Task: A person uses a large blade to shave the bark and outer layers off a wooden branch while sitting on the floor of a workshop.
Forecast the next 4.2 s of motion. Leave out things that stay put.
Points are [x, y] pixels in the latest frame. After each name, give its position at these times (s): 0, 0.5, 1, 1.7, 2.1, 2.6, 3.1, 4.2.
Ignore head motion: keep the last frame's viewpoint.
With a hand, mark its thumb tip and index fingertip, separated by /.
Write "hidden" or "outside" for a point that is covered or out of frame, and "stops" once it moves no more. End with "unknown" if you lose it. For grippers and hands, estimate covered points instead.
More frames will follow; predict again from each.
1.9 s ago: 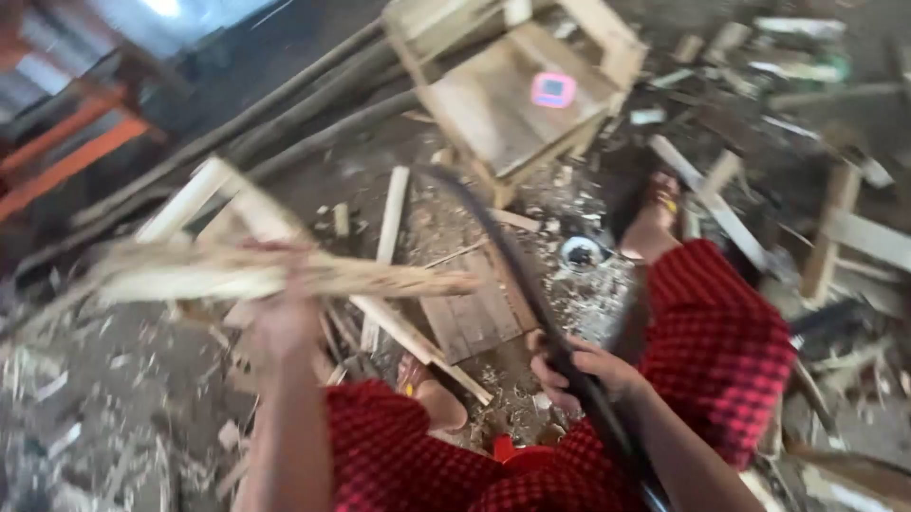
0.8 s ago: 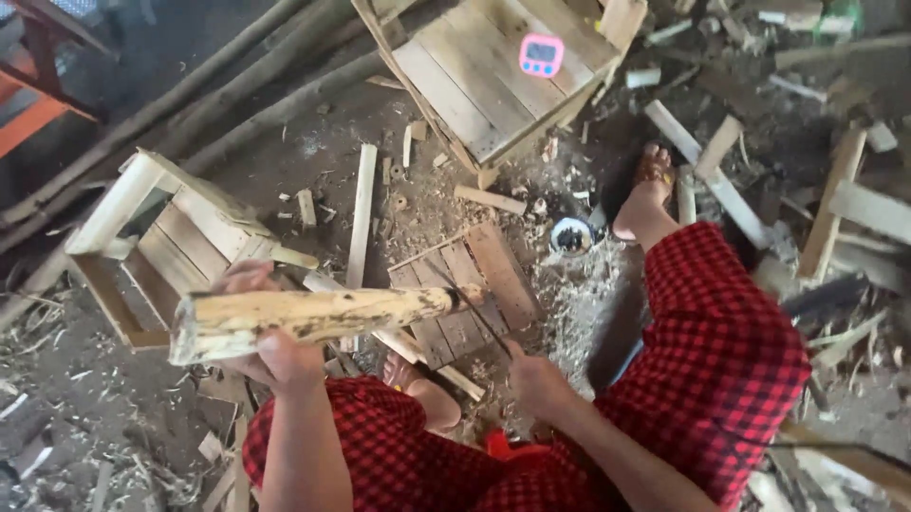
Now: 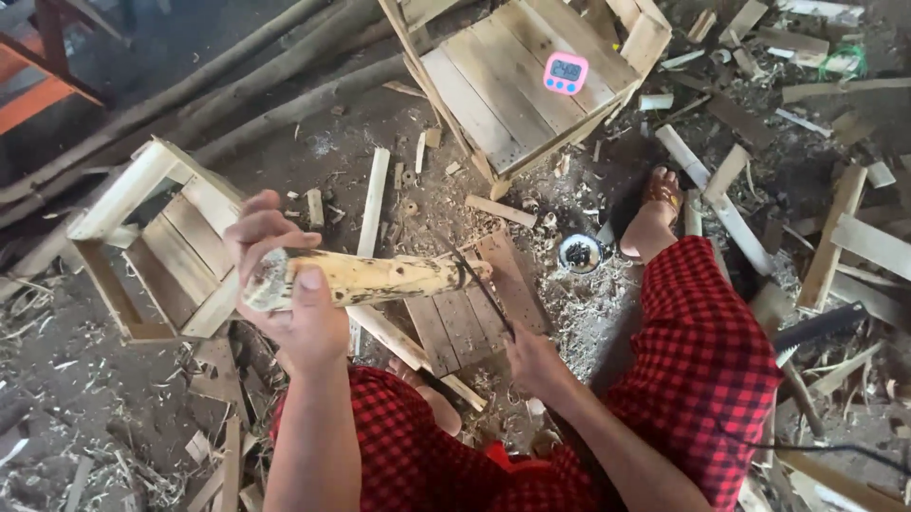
peeled wooden branch: [370, 279] [376, 266] [395, 266] [414, 266] [322, 265] [368, 276] [354, 297] [342, 301]
long curved machete blade: [501, 319] [548, 317] [589, 352] [517, 332] [479, 325] [481, 342] [502, 330] [452, 342]
left hand: [313, 263]/[316, 242] [325, 225]/[320, 210] unknown
right hand: [505, 342]/[500, 328] [551, 355]/[553, 354] [581, 387]/[569, 376] [521, 356]/[516, 330] [522, 382]/[504, 347] [499, 386]/[479, 357] [515, 354]/[507, 330] [476, 376]/[474, 352]

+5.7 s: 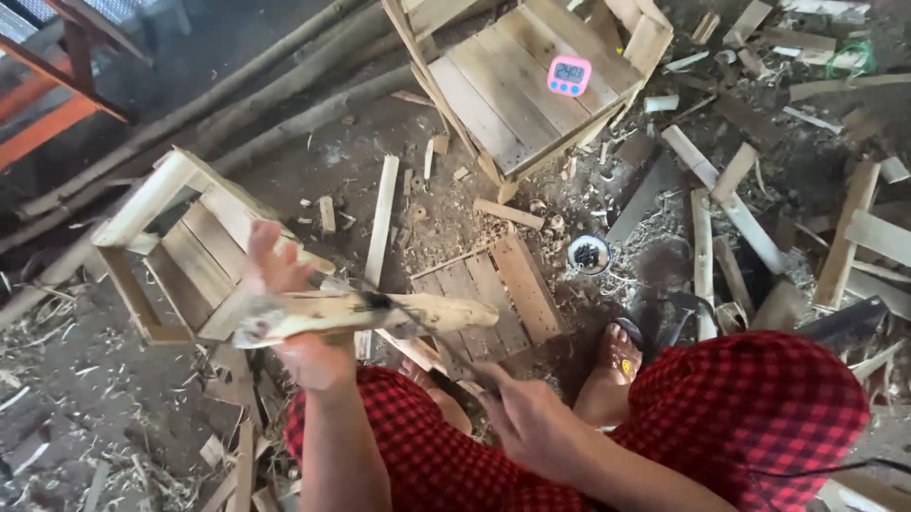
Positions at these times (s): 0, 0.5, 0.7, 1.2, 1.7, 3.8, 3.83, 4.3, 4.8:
peeled wooden branch: [363, 313] [378, 296] [337, 337] [320, 334] [332, 276] [347, 262] [346, 260] [336, 269] [366, 277]
long curved machete blade: [458, 358] [494, 339] [482, 366] [467, 362] [504, 340] [513, 310] [506, 311] [484, 328] [522, 314]
left hand: [287, 344]/[298, 254] [390, 295]/[350, 256] [322, 299]/[242, 272] [256, 319]/[197, 306] [397, 274]/[310, 261] [320, 232]/[251, 219] [318, 234]/[254, 214] [324, 252]/[263, 221] [325, 259]/[280, 227]
right hand: [485, 401]/[472, 372] [504, 375]/[498, 356] [495, 417]/[475, 389] [483, 399]/[470, 375] [513, 368]/[517, 355] [518, 335]/[518, 307] [517, 335]/[519, 315] [493, 355]/[485, 314] [528, 335]/[526, 334]

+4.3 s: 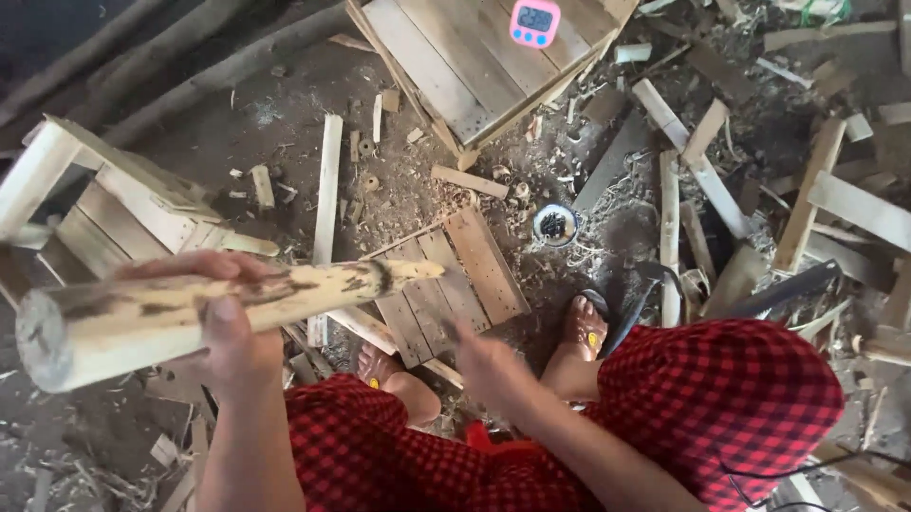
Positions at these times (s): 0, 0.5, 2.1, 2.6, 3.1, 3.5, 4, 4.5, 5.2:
peeled wooden branch: [249, 303] [289, 307] [425, 370] [318, 327] [321, 326] [304, 335] [306, 345] [332, 352] [296, 330]
long curved machete blade: [444, 324] [486, 296] [593, 317] [519, 330] [480, 324] [461, 333] [455, 323] [467, 324] [458, 326]
left hand: [231, 281]/[133, 257] [232, 292]/[158, 263] [323, 321]/[296, 324] [238, 347]/[151, 309] [212, 342]/[161, 328] [198, 339]/[194, 337] [229, 377]/[187, 345] [282, 407]/[271, 357] [226, 366]/[173, 301]
right hand: [455, 353]/[445, 308] [493, 318]/[491, 317] [584, 338]/[581, 330] [529, 346]/[523, 329] [496, 352]/[491, 335] [488, 365]/[475, 332] [481, 330]/[467, 324] [483, 348]/[480, 330] [485, 356]/[467, 324]

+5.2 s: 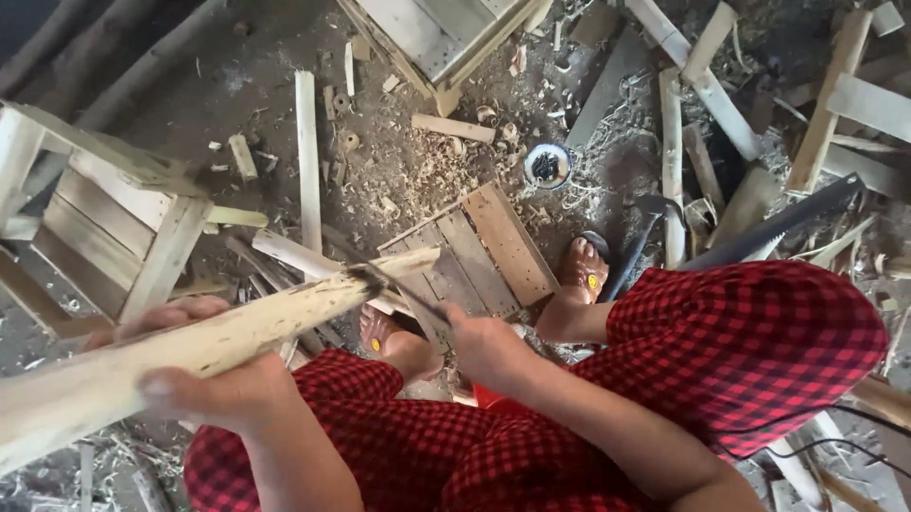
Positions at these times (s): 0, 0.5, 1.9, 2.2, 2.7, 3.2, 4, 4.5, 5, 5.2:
peeled wooden branch: [228, 341] [242, 350] [230, 325] [226, 293] [234, 286] [244, 278] [243, 276] [228, 288] [247, 314] [248, 326]
long curved machete blade: [430, 307] [423, 313] [463, 286] [437, 288] [451, 277] [449, 276] [435, 284] [456, 275] [408, 313] [449, 287]
left hand: [143, 393]/[78, 329] [173, 414]/[178, 333] [142, 349]/[64, 313] [103, 298]/[59, 297] [111, 282]/[91, 289] [98, 275]/[57, 291] [85, 271]/[44, 312] [98, 292]/[52, 313] [163, 344]/[115, 324] [179, 343]/[138, 325]
right hand: [460, 336]/[441, 303] [445, 322]/[438, 304] [476, 317]/[485, 304] [458, 314]/[455, 303] [463, 306]/[461, 293] [462, 308]/[465, 302] [449, 302]/[462, 288] [461, 309]/[470, 297] [444, 340]/[440, 325] [454, 315]/[455, 298]

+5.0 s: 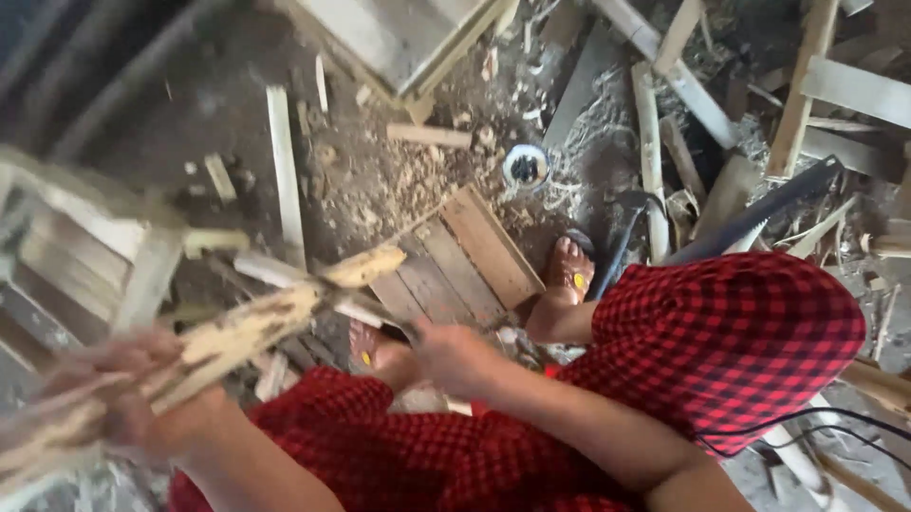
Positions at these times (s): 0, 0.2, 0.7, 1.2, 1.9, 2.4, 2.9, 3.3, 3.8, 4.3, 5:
peeled wooden branch: [214, 348] [215, 361] [204, 371] [197, 355] [226, 309] [211, 351] [221, 341] [209, 338] [200, 345] [215, 332] [223, 335]
long curved machete blade: [396, 324] [436, 295] [425, 322] [440, 272] [447, 267] [442, 271] [431, 293] [430, 290] [426, 285] [421, 298] [440, 284]
left hand: [126, 387]/[68, 374] [142, 385]/[95, 372] [163, 376]/[117, 368] [162, 358]/[100, 356] [245, 295]/[194, 285] [66, 371]/[4, 363] [44, 470]/[11, 403] [14, 478]/outside outside [11, 438]/outside [27, 461]/outside
right hand: [433, 350]/[429, 334] [442, 324]/[443, 306] [449, 346]/[438, 330] [451, 298]/[459, 288] [459, 284]/[464, 297] [452, 295]/[456, 297] [446, 314]/[447, 307] [431, 312]/[424, 301] [442, 307]/[440, 302] [436, 312]/[441, 307] [448, 302]/[448, 301]

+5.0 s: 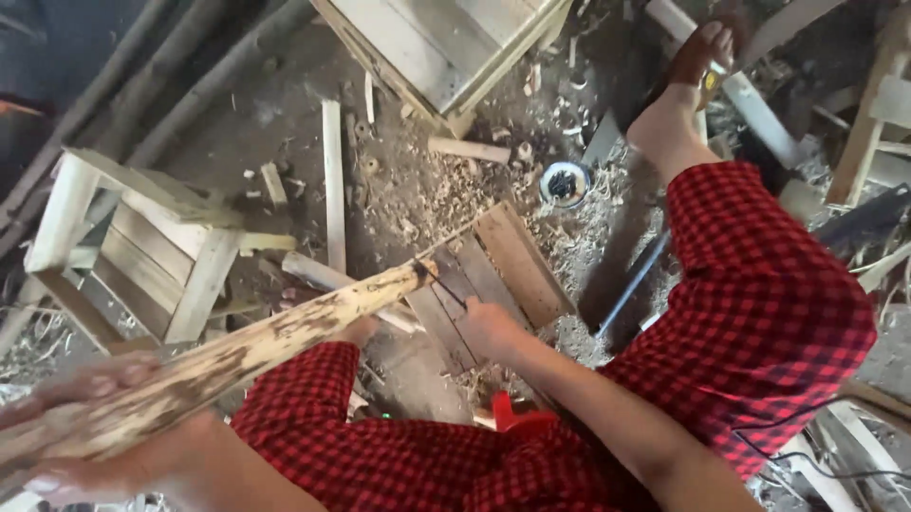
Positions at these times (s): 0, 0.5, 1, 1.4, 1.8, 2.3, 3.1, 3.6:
peeled wooden branch: [235, 358] [233, 368] [233, 352] [234, 357] [225, 360] [240, 337] [244, 334] [248, 329]
long curved machete blade: [458, 300] [415, 351] [380, 380] [417, 339] [422, 332] [426, 314] [395, 356] [421, 316]
left hand: [41, 489]/[7, 399] [71, 463]/[59, 414] [29, 506]/[46, 418] [36, 484]/[33, 416] [56, 462]/[39, 412] [52, 461]/[52, 402] [58, 432]/[45, 378] [284, 292]/[250, 296]
right hand: [466, 320]/[466, 318] [433, 367]/[434, 365] [445, 392]/[438, 383] [446, 356]/[428, 330] [446, 343]/[458, 340] [452, 333]/[447, 316] [443, 362]/[419, 337] [450, 339]/[453, 330]

